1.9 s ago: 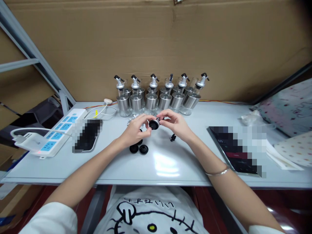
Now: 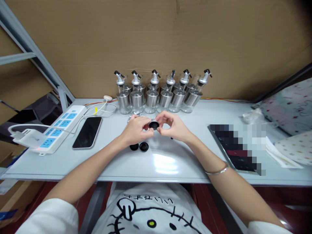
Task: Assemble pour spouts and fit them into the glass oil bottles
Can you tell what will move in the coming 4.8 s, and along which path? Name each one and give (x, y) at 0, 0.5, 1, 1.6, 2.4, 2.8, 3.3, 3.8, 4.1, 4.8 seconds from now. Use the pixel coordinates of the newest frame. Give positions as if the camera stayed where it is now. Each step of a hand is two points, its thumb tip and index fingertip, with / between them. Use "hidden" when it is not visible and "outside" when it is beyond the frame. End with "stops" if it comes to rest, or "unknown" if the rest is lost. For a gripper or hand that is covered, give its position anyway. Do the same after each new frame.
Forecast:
silver pour spout with black stopper: (154, 124) (154, 123) (155, 118) (155, 123) (157, 130) (153, 131) (152, 126) (153, 127) (153, 126) (154, 125)
small black spout lever: hidden hidden hidden (166, 119) (168, 120) (170, 121) (162, 117) stops
left hand: (151, 130)/(145, 131) (151, 128)/(146, 130) (156, 125)/(154, 118) (157, 130)/(156, 122) (156, 135)/(160, 132) (152, 132)/(156, 134) (150, 131)/(154, 125) (151, 132)/(159, 114) (152, 131)/(159, 115) (152, 130)/(160, 116)
right hand: (158, 130)/(156, 123) (157, 129)/(156, 123) (157, 126)/(161, 119) (170, 116)/(167, 117) (171, 123)/(171, 124) (175, 125)/(173, 125) (162, 117)/(165, 118) (161, 124)/(165, 120) (158, 127)/(164, 123) (163, 121)/(159, 120)

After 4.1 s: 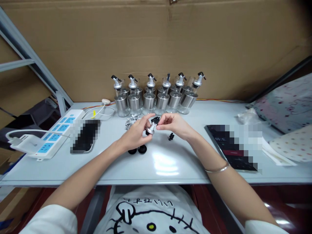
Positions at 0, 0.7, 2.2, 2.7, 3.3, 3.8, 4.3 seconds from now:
right hand: (155, 129)/(161, 126) (159, 123)/(156, 122) (159, 131)/(152, 127) (159, 132)/(152, 126) (159, 127)/(153, 125) (157, 124)/(152, 121) (154, 120)/(152, 125)

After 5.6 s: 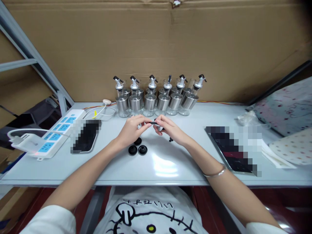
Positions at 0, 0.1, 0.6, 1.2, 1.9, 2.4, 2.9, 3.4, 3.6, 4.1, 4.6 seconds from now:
silver pour spout with black stopper: (157, 126) (157, 126) (158, 127) (158, 128) (160, 130) (164, 128) (199, 88) (206, 80) (207, 79) (246, 51) (224, 114)
small black spout lever: (153, 123) (153, 122) (154, 123) (154, 124) (156, 126) (158, 122) hidden hidden hidden (244, 48) (222, 115)
glass oil bottle with steel sleeve: (186, 94) (186, 94) (186, 94) (186, 94) (186, 94) (186, 94) (186, 94) (186, 94) (189, 92) (221, 70) (179, 126)
left hand: (151, 124)/(153, 124) (151, 124)/(153, 123) (151, 124)/(153, 123) (152, 125)/(153, 125) (155, 129)/(156, 129) (154, 123)/(156, 119) (150, 123)/(153, 120) (156, 139)/(160, 142) (155, 139)/(159, 142) (153, 136)/(157, 139) (156, 145)/(163, 125)
right hand: (155, 119)/(159, 125) (156, 119)/(160, 125) (156, 119)/(161, 125) (154, 124)/(160, 126) (155, 125)/(160, 129) (157, 121)/(156, 130) (191, 80)/(189, 81) unknown

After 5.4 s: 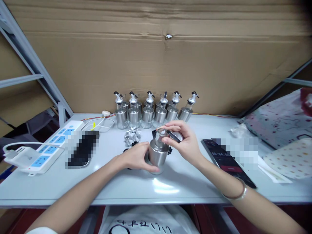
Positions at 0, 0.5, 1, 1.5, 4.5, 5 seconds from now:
silver pour spout with black stopper: (173, 136) (162, 117) (163, 120) (160, 123) (188, 94) (188, 94)
small black spout lever: (174, 137) hidden hidden hidden (189, 90) (189, 90)
glass oil bottle with steel sleeve: (158, 153) (157, 152) (157, 152) (156, 153) (181, 111) (181, 111)
left hand: (159, 171)/(156, 156) (159, 168)/(151, 158) (158, 167)/(150, 158) (157, 168)/(148, 158) unknown
right hand: (161, 138)/(166, 128) (162, 99)/(159, 108) (164, 106)/(160, 112) (160, 108)/(156, 114) (190, 96)/(199, 88) (158, 123)/(156, 118)

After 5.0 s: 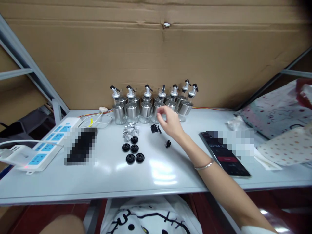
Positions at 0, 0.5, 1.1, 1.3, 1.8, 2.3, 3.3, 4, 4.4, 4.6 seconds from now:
silver pour spout body: hidden (138, 132) (148, 130) (150, 135) (146, 136) (149, 136) (149, 140) stops
small black spout lever: (159, 129) (159, 129) hidden hidden hidden hidden (160, 132) (153, 129) stops
right hand: (156, 117)/(154, 112) (139, 138)/(137, 139) (149, 131)/(150, 129) (147, 138)/(151, 133) (149, 142)/(147, 134) (152, 136)/(151, 133) (163, 137)/(164, 138) (153, 129)/(154, 132) stops

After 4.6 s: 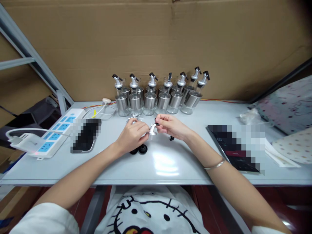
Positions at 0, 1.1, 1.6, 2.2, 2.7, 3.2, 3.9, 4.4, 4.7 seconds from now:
silver pour spout body: (153, 130) (153, 129) (153, 128) (153, 127) (159, 122) (157, 125) (160, 123) (163, 119) (160, 118)
small black spout lever: (156, 122) (157, 122) (157, 122) (157, 121) (161, 116) (160, 118) (162, 115) (163, 113) (164, 112)
round black stopper: hidden hidden hidden hidden (136, 133) (147, 126) (149, 127) (152, 128) (152, 128)
left hand: (147, 131)/(148, 134) (147, 130)/(148, 133) (147, 130)/(148, 133) (147, 129)/(147, 128) (139, 130)/(138, 133) (143, 123)/(142, 126) (144, 127)/(148, 126) (149, 131)/(148, 132) (149, 131)/(148, 132)
right hand: (155, 119)/(159, 124) (153, 116)/(150, 124) (153, 116)/(150, 124) (156, 114)/(150, 124) (159, 108)/(158, 119) (158, 111)/(155, 119) (159, 111)/(157, 119) (163, 105)/(160, 116) (164, 104)/(159, 114)

